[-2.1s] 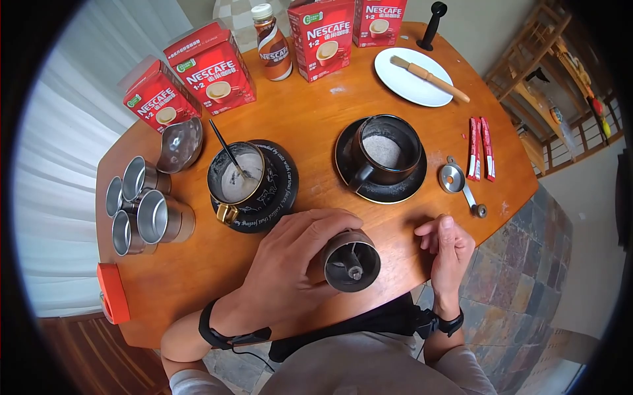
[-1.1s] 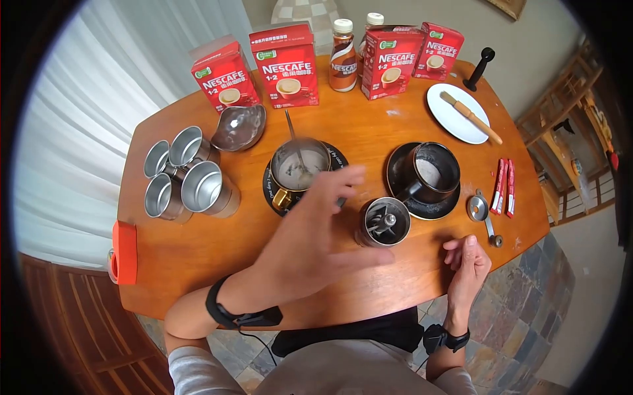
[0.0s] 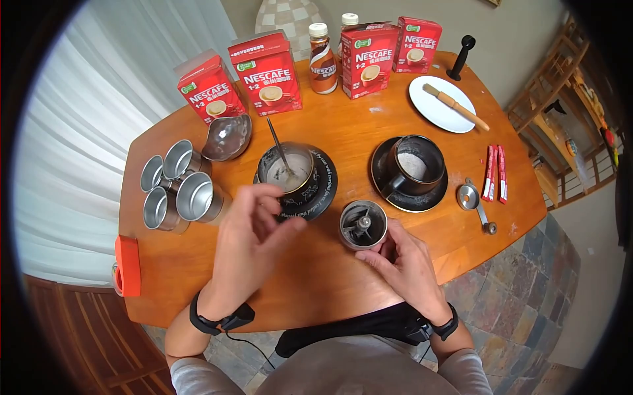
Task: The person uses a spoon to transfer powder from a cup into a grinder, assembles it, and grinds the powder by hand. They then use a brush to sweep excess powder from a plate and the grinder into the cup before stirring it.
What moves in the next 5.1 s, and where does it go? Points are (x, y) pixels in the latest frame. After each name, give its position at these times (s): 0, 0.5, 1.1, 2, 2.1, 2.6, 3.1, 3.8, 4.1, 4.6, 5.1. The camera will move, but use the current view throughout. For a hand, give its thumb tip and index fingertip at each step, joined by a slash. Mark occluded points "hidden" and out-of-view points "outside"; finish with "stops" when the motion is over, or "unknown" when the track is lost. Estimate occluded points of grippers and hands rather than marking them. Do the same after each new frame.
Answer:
black-handled gold spoon: (280, 150) (280, 150) (283, 158) (285, 157) (288, 158) (290, 176) (312, 170) (312, 167) (312, 164) (311, 162) (322, 151)
left hand: (303, 226)/(279, 192) (275, 196)/(274, 210) (276, 198)/(275, 211) (275, 203)/(277, 213) (277, 205)/(278, 212) (280, 211)/(279, 211) (280, 211)/(277, 210) (273, 202)/(275, 209) stops
right hand: (359, 258)/(369, 217) (388, 196)/(387, 174) (275, 145)/(286, 138) (295, 150)/(299, 143) (292, 149)/(294, 145) (300, 167)/(295, 160) (319, 162)/(332, 156) (320, 143)/(332, 160) (321, 143)/(333, 158) (320, 139)/(331, 157) (338, 124)/(345, 144)

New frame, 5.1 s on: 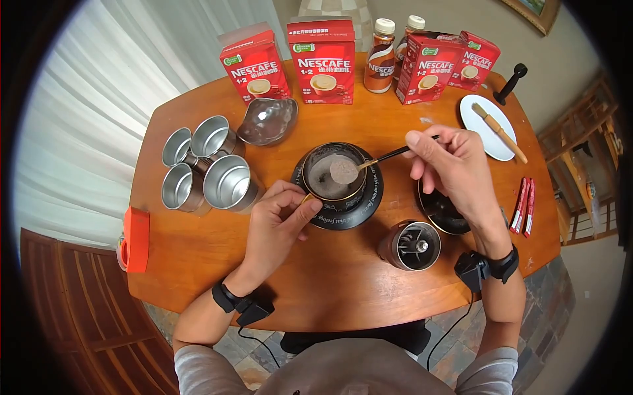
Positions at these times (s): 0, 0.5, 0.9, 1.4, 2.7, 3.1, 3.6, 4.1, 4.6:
steel hand coffee grinder: (410, 246) (410, 246) (410, 246) (410, 246) (410, 246) (410, 246) (404, 241) (397, 238) (391, 232)
black-handled gold spoon: (381, 159) (464, 204) (465, 217) (460, 237) (354, 157) (339, 174) stops
black cup with gold handle: (335, 176) (334, 176) (333, 175) (333, 176) (336, 175) (334, 175) (354, 182) stops
left hand: (318, 202)/(316, 207) (315, 201)/(315, 210) (316, 203)/(315, 208) (316, 203)/(315, 208) (317, 202)/(315, 210) (306, 205)/(294, 199) (409, 267)/(402, 214) (399, 258)/(392, 210) (397, 253)/(383, 210)
right hand: (408, 136)/(409, 158) (501, 182)/(492, 199) (503, 200)/(494, 212) (485, 253)/(496, 236) (368, 143)/(386, 156) (492, 165)/(480, 182) (500, 255)/(478, 262) (482, 259)/(467, 266) (474, 261)/(466, 265)

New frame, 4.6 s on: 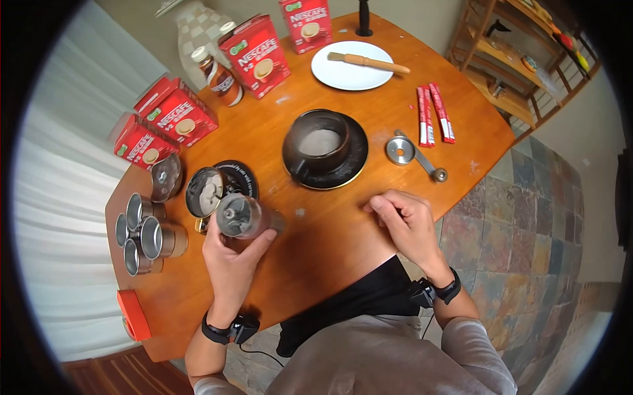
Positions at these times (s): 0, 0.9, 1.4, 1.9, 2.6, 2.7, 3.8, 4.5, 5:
steel hand coffee grinder: (247, 218) (248, 225) (236, 152) (243, 127) stops
white plate: (352, 65) (352, 65) (352, 65) (352, 65) (352, 65) (352, 65) (357, 59) (317, 124) (283, 208)
wooden-handled brush: (369, 62) (369, 62) (369, 62) (369, 62) (369, 62) (369, 62) (374, 54) (333, 92) (287, 156)
left hand: (273, 232)/(242, 203) (277, 236)/(245, 199) (264, 174)/(234, 134) (261, 132)/(240, 111) (244, 153)/(222, 125) (274, 167)/(268, 148) (273, 179)/(281, 171) (250, 139)/(280, 140) (225, 230)/(246, 215)
right hand: (371, 202)/(372, 209) (373, 200)/(371, 211) (373, 200)/(372, 211) (377, 199)/(371, 211) (383, 189)/(384, 192) (406, 116)/(410, 122) (388, 69)/(383, 71) (389, 111)/(392, 137) (349, 136)/(340, 148)

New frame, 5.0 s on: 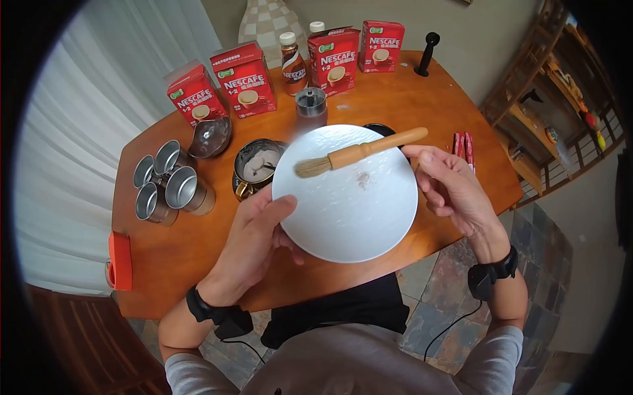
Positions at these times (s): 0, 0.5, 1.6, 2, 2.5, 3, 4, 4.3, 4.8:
white plate: (344, 194) (329, 248) (363, 320) (365, 317) (367, 320) (367, 320) (380, 322) (374, 316) (367, 314)
wooden-handled brush: (362, 151) (367, 210) (362, 203) (357, 192) (373, 216) (369, 212) (379, 211) (383, 205) (390, 222)
left hand: (292, 195)/(308, 190) (274, 251)/(292, 238) (328, 307)/(343, 305) (332, 308)/(345, 305) (336, 309)/(349, 306) (335, 310)/(348, 306) (351, 311)/(364, 307) (345, 308)/(356, 300) (337, 307)/(348, 298)
right hand: (421, 151)/(404, 159) (418, 178)/(404, 180) (397, 217)/(382, 199) (386, 212)/(373, 192) (403, 236)/(391, 216) (397, 232)/(390, 215) (411, 222)/(407, 206) (416, 217)/(413, 200) (421, 221)/(415, 208)

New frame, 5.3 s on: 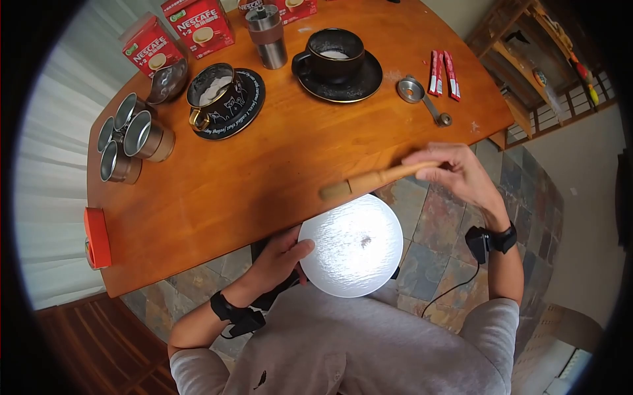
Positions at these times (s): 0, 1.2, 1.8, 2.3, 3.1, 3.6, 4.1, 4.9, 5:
white plate: (350, 245) (347, 248) (356, 256) (406, 198) (374, 12) stops
wooden-handled brush: (380, 178) (357, 157) (406, 212) (462, 110) (402, 12) (389, 21) (396, 20) stops
left hand: (311, 240)/(323, 227) (309, 245)/(322, 230) (318, 248)/(330, 247) (346, 177)/(363, 174) (350, 8)/(350, 7) (350, 12)/(348, 15) outside (255, 51)/(228, 25) (263, 44)/(235, 20)
right hand: (416, 176)/(404, 161) (401, 156)/(388, 137) (441, 205)/(431, 188) (509, 125)/(500, 102) (426, 14)/(423, 14) (411, 30)/(412, 28) (426, 25)/(432, 22) (368, 51)/(369, 39) (377, 57)/(378, 46)

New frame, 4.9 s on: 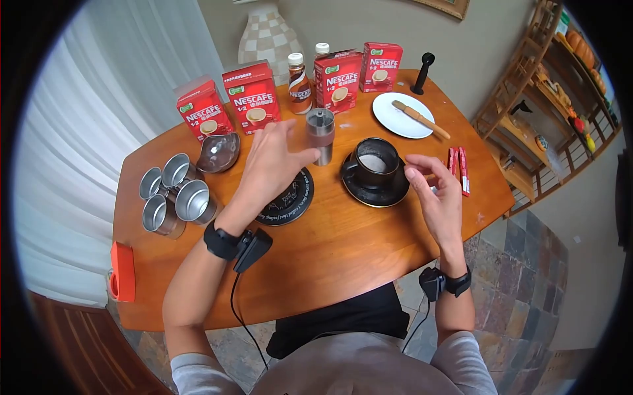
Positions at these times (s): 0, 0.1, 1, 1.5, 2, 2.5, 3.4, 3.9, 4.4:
steel hand coffee grinder: (320, 136) (320, 136) (314, 149) (345, 217) (349, 217) (357, 217) stops
round steel grinder lid: (430, 192) (430, 192) (430, 192) (430, 192) (431, 192) (406, 194) (377, 197) (356, 213) (357, 208)
left hand: (314, 156)/(288, 121) (320, 149)/(293, 115) (335, 169)/(324, 137) (362, 234)/(357, 204) (361, 239)/(353, 202) (360, 238)/(351, 197) (362, 238)/(352, 196) (362, 237)/(349, 201) (362, 237)/(348, 202)
right hand: (406, 173)/(407, 159) (412, 178)/(412, 165) (470, 184)/(469, 174) (453, 207)/(462, 196) (429, 205)/(441, 185) (405, 212)/(409, 177) (375, 226)/(365, 177) (376, 228)/(339, 194) (355, 231)/(348, 188)

